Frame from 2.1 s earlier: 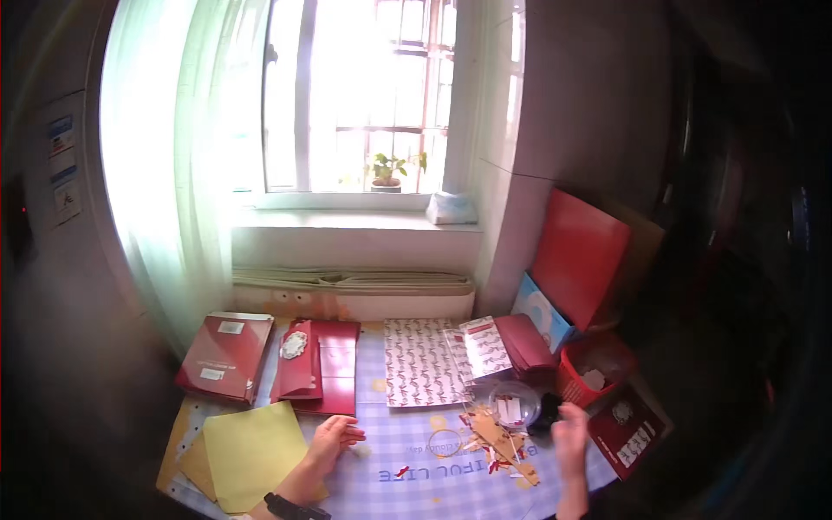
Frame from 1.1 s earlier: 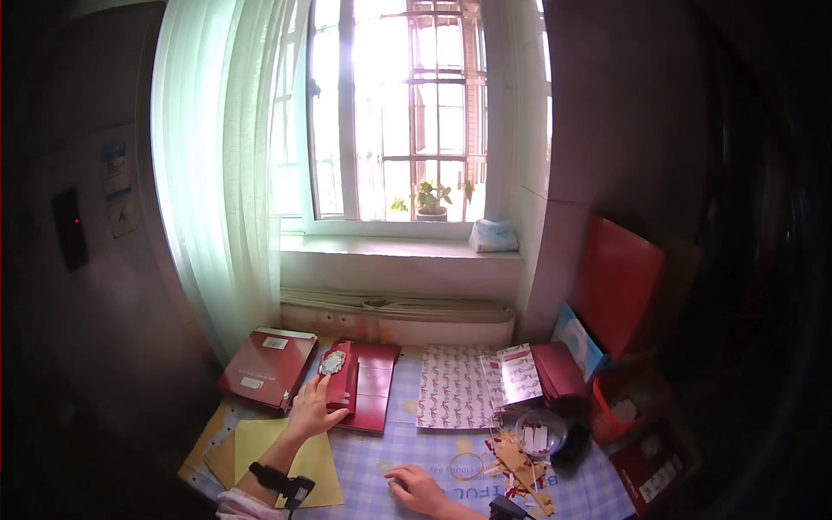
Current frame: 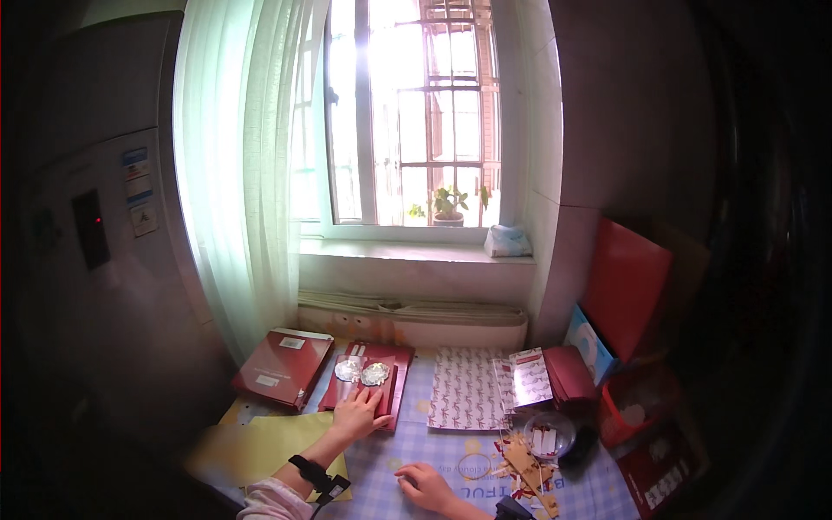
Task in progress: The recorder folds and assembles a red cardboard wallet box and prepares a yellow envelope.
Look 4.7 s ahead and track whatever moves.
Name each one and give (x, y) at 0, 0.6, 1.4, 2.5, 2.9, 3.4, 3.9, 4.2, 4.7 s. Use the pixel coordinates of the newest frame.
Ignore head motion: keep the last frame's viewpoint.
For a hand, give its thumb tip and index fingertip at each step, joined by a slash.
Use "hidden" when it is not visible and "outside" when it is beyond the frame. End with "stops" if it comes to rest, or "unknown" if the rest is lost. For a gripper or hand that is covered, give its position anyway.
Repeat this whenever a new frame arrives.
flat red cardboard wallet sleeve: (282, 364) (286, 363) (295, 343) (482, 396) (490, 394) (490, 401) (501, 390) (494, 385) (440, 392)
left hand: (390, 418)/(377, 392) (308, 405)/(293, 391) (239, 340)/(239, 340) (407, 416)/(417, 399) (406, 415)/(417, 404) (400, 418)/(415, 412) (421, 430)/(434, 421) (398, 401)/(411, 396) (369, 389)/(368, 372)
right hand: (401, 484)/(397, 476) (403, 485)/(398, 476) (405, 479)/(402, 471) (543, 402)/(546, 378) (553, 406)/(559, 382) unknown

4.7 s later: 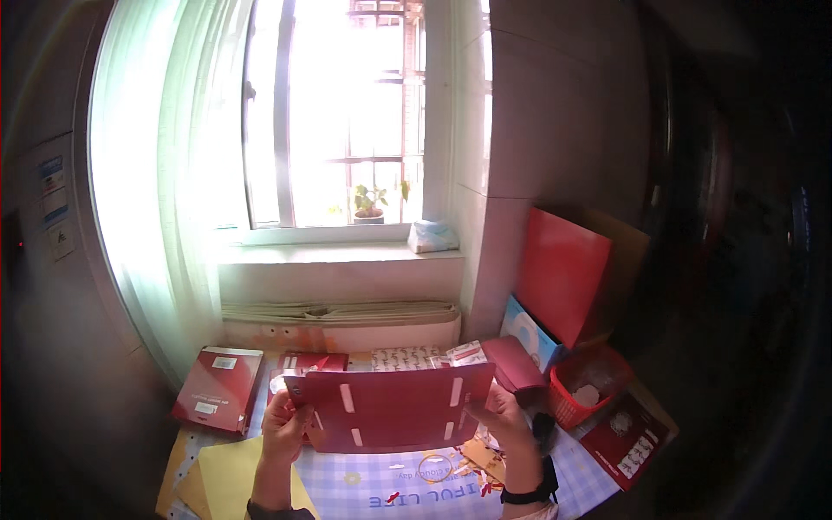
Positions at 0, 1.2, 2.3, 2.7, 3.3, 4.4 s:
flat red cardboard wallet sleeve: (389, 408) (378, 429) (394, 400) (390, 399) (389, 413) (379, 436)
left hand: (309, 409)/(304, 390) (340, 426)/(327, 416) (376, 457)/(377, 438) (393, 464)/(395, 448) (390, 469)/(391, 454) (350, 460)/(352, 455)
right hand: (466, 406)/(464, 385) (429, 433)/(426, 425) (404, 447)/(392, 431) (395, 457)/(392, 427) (399, 454)/(389, 440) (398, 462)/(393, 444)

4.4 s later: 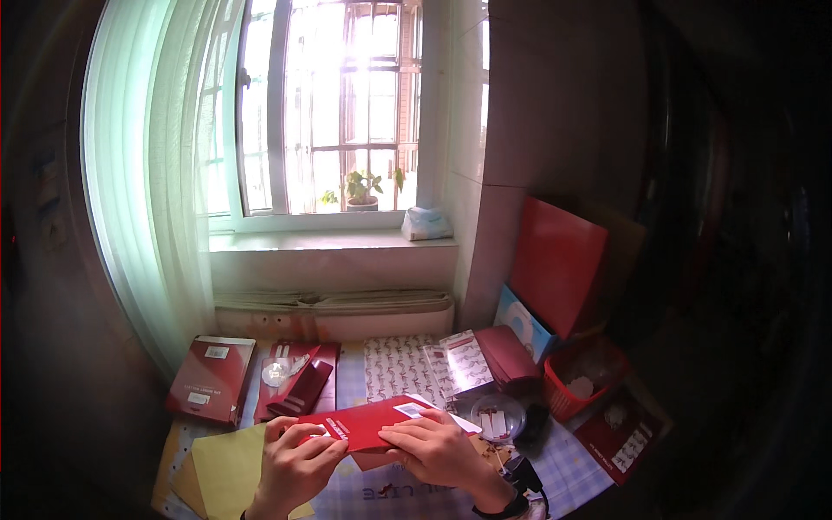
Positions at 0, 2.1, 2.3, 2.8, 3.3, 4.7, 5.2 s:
flat red cardboard wallet sleeve: (370, 426) (374, 464) (374, 463) (377, 456) (380, 458) (379, 475) (374, 475)
left hand: (341, 451)/(343, 446) (348, 468)/(348, 463) (346, 469)/(348, 463) (356, 459)/(358, 457) (350, 457)/(347, 454) (362, 461)/(319, 476) (373, 470)/(341, 485)
right hand: (389, 453)/(384, 435) (396, 467)/(389, 452) (398, 461)/(399, 455) (391, 458)/(393, 450) (408, 451)/(410, 446) (400, 461)/(398, 453) (392, 472)/(380, 468)

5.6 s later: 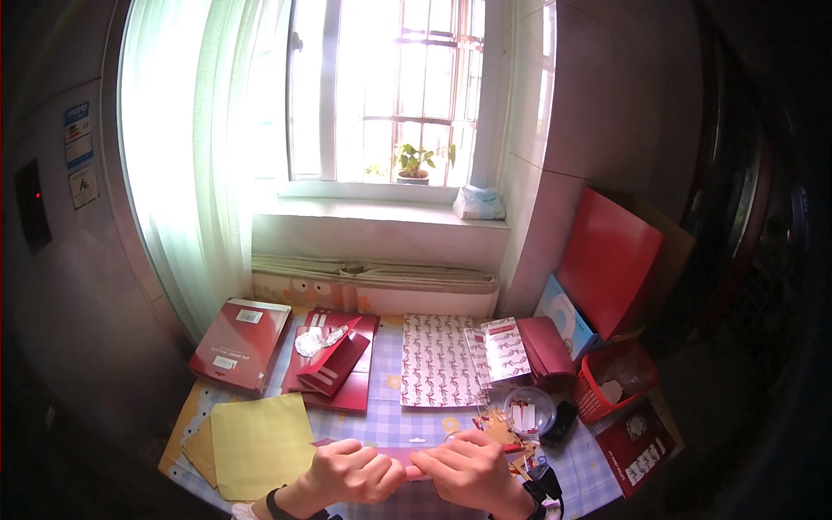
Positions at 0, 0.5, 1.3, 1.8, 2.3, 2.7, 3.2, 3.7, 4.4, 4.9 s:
flat red cardboard wallet sleeve: (408, 460) (407, 462) (412, 426) (456, 347) (450, 344) (430, 349) (410, 438) (414, 438) (411, 441) (406, 415)
left hand: (410, 463)/(373, 477) (412, 472)/(385, 486) (378, 444)/(344, 419) (375, 410)/(365, 360) (360, 399)/(354, 358) (360, 392)/(344, 359) (390, 430)/(395, 413) (403, 439)/(403, 420) (400, 445)/(398, 425) (376, 418)/(351, 397)
right hand: (430, 464)/(418, 459) (431, 480)/(428, 468) (479, 431)/(475, 426) (523, 371)/(517, 366) (507, 372)/(505, 364) (506, 370)/(510, 357) (428, 440)/(434, 417) (432, 445)/(431, 422) (435, 440)/(429, 424) (446, 429)/(452, 407)

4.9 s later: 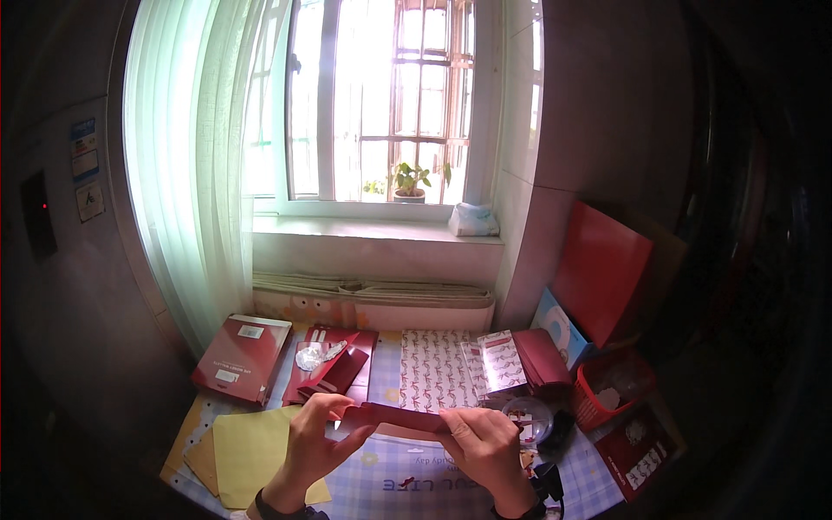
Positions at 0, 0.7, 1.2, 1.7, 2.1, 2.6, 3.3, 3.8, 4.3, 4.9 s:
flat red cardboard wallet sleeve: (400, 422) (408, 444) (401, 449) (400, 444) (407, 444) stops
left hand: (372, 426)/(347, 405) (397, 454)/(401, 444) (400, 453)/(388, 445) (402, 461)/(400, 454) (382, 445)/(377, 436) (391, 455)/(394, 438) (376, 446)/(379, 433) (384, 449)/(391, 435) (379, 451)/(387, 439) (380, 451)/(382, 437)
right hand: (441, 436)/(446, 415) (416, 452)/(422, 429) (416, 454)/(417, 440) (411, 460)/(411, 446) (429, 449)/(431, 428) (402, 457)/(409, 439) (436, 447)/(429, 426) (426, 448)/(415, 431) (424, 449)/(414, 435) (428, 452)/(427, 431)

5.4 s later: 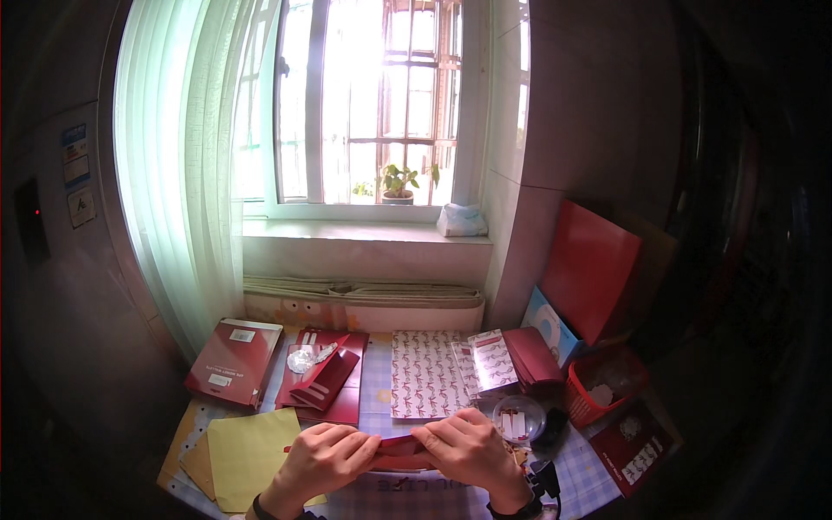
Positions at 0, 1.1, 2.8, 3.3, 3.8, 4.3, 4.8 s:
flat red cardboard wallet sleeve: (399, 451) (401, 433) (403, 453) (397, 446) (404, 435) (395, 449) (390, 450)
left hand: (374, 455)/(375, 440) (382, 447)/(379, 420) (389, 457)/(395, 445) (379, 457)/(381, 450) (351, 439)/(340, 434) (336, 426)/(319, 416) (319, 434)/(303, 417)
right hand: (423, 449)/(418, 433) (428, 441)/(427, 423) (415, 451)/(412, 451) (424, 450)/(410, 453) (470, 429)/(469, 427) (465, 421)/(474, 418) (468, 438)/(473, 417)

